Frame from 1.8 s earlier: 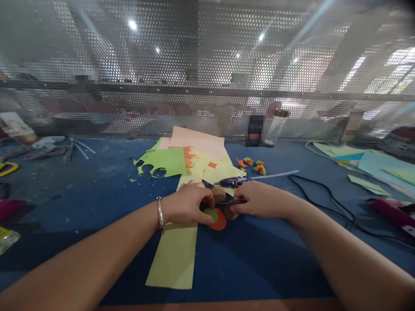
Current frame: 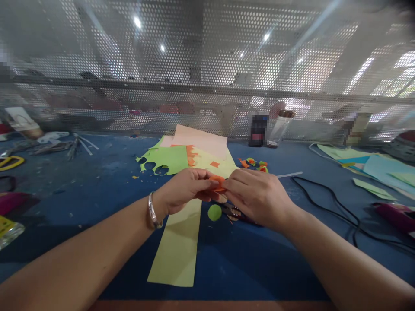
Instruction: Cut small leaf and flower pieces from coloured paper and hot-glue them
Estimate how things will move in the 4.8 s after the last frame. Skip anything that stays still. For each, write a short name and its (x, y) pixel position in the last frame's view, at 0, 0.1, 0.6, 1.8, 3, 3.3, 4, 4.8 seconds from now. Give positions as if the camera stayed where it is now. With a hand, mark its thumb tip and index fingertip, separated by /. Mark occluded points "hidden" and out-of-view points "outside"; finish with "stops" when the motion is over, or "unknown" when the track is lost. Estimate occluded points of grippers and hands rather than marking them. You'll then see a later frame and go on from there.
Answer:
orange paper circle: (217, 182) (217, 182) (219, 181) (219, 182) (217, 189) (218, 190) (217, 193) (217, 176)
left hand: (227, 183)/(223, 189) (225, 182)/(222, 184) (226, 179)/(225, 181) (223, 187)/(220, 189) (204, 198)/(202, 200) (221, 194)/(219, 192) (220, 198)/(217, 194) (225, 178)/(218, 181)
right hand: (226, 189)/(226, 193) (225, 189)/(224, 193) (228, 184)/(229, 187) (225, 185)/(226, 189) (225, 195)/(231, 198) (226, 198)/(232, 201) (230, 198)/(232, 199) (226, 186)/(222, 187)

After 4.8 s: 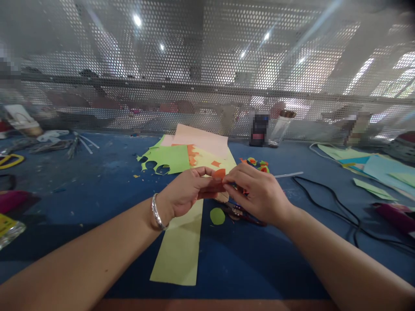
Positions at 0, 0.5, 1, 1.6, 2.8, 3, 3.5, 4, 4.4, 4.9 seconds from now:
orange paper circle: (219, 175) (222, 176) (224, 176) (224, 177) (222, 177) (222, 179) (222, 180) stops
left hand: (228, 178)/(220, 180) (225, 176)/(222, 178) (231, 180)/(225, 178) (233, 182)/(225, 178) (232, 184)/(224, 178) (231, 183)/(225, 180) (231, 182)/(226, 181) (229, 178)/(225, 185) stops
right hand: (228, 185)/(224, 187) (227, 183)/(227, 185) (229, 179)/(230, 180) (227, 180)/(229, 178) (228, 180)/(229, 180) (227, 180)/(229, 181) (227, 178)/(229, 183) (226, 179)/(231, 186) stops

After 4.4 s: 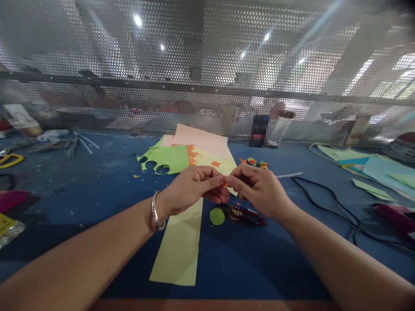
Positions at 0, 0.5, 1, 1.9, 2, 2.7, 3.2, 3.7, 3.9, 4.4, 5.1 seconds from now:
orange paper circle: (224, 182) (224, 182) (222, 185) (224, 185) (224, 186) (223, 186) (211, 203) (215, 205) (213, 205) (209, 206) (201, 208)
small green paper circle: (217, 216) (217, 216) (217, 216) (217, 216) (217, 216) (217, 216) (217, 216) (217, 216) (220, 219) (220, 205) (219, 181)
left hand: (230, 178)/(227, 187) (230, 179)/(226, 186) (236, 192)/(227, 194) (231, 191)/(228, 195) (233, 193)/(227, 194) (236, 193)/(230, 200) (216, 202)/(204, 208) (219, 220)/(216, 211) (219, 221)/(218, 212) (220, 210)/(220, 202) (224, 183)/(222, 180)
right hand: (225, 179)/(231, 187) (224, 178)/(230, 187) (225, 181)/(232, 189) (225, 182)/(233, 192) (225, 183)/(232, 193) (226, 182)/(233, 192) (228, 184)/(236, 194) (228, 193)/(237, 200) (227, 193)/(236, 200) (227, 190)/(231, 197) (228, 187)/(226, 189)

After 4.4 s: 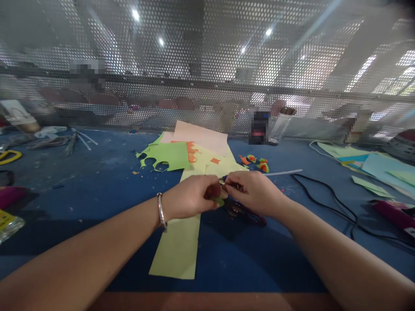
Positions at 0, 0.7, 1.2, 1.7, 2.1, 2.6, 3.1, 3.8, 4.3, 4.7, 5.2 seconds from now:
orange paper circle: (208, 202) (200, 204) stops
small green paper circle: (219, 200) (218, 177) (222, 176) (222, 177) (220, 178) (221, 177) (222, 178) (219, 179) (216, 181) (218, 183) (221, 183)
left hand: (219, 206)/(219, 198) (223, 180)/(221, 176) (226, 183)/(225, 177) (224, 180)/(225, 178) (224, 184)/(221, 186) (228, 184)/(222, 186) (228, 183)/(222, 187) (225, 186)/(217, 186) (222, 191)/(215, 190) (215, 191)/(208, 191) (222, 193)/(212, 192)
right hand: (226, 186)/(230, 193) (227, 183)/(225, 185) (227, 180)/(228, 181) (227, 180)/(227, 180) (226, 181)/(228, 183) (224, 180)/(227, 184) (224, 180)/(227, 186) (224, 182)/(227, 188) (222, 186)/(226, 192) (223, 187)/(225, 192) (226, 190)/(230, 193)

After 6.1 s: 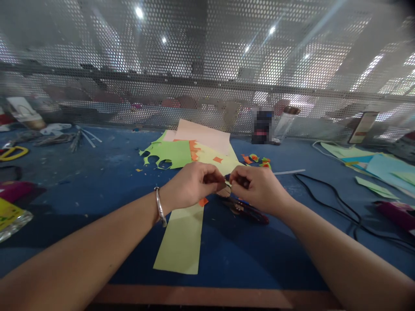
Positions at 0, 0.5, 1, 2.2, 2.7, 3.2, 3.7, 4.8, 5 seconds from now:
small green paper circle: (228, 181) (221, 174) hidden hidden hidden (226, 177) (226, 178) (225, 176) (226, 179)
left hand: (226, 186)/(225, 186) (225, 167)/(215, 169) (230, 173)/(227, 174) (233, 179)/(232, 174) (236, 179)/(232, 176) (228, 183)/(229, 185) (225, 184)/(228, 188) (226, 182)/(225, 185) (233, 185)/(227, 190)
right hand: (232, 186)/(234, 189) (227, 182)/(223, 179) (230, 179)/(229, 182) (230, 176)/(231, 175) (232, 176)/(228, 175) (229, 179)/(228, 180) stops

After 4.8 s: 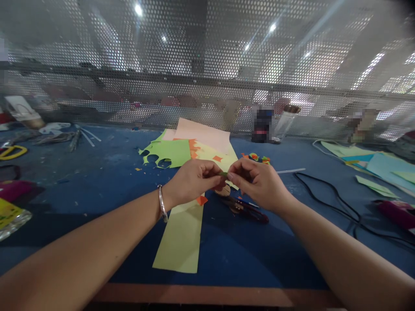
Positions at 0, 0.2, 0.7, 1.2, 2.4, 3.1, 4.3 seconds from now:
orange paper circle: (202, 200) (202, 200) (202, 200) (202, 202) (218, 175) (213, 168) (221, 168)
left hand: (225, 181)/(225, 184) (232, 184)/(226, 189) (231, 181)/(225, 189) (195, 209)/(201, 200) (217, 174)/(215, 172) (214, 166)/(210, 165) (225, 169)/(219, 171)
right hand: (229, 176)/(230, 179) (228, 177)/(229, 181) (226, 177)/(229, 181) (229, 177)/(231, 180) (227, 182)/(227, 184) (231, 175)/(231, 179) (230, 174)/(228, 171)

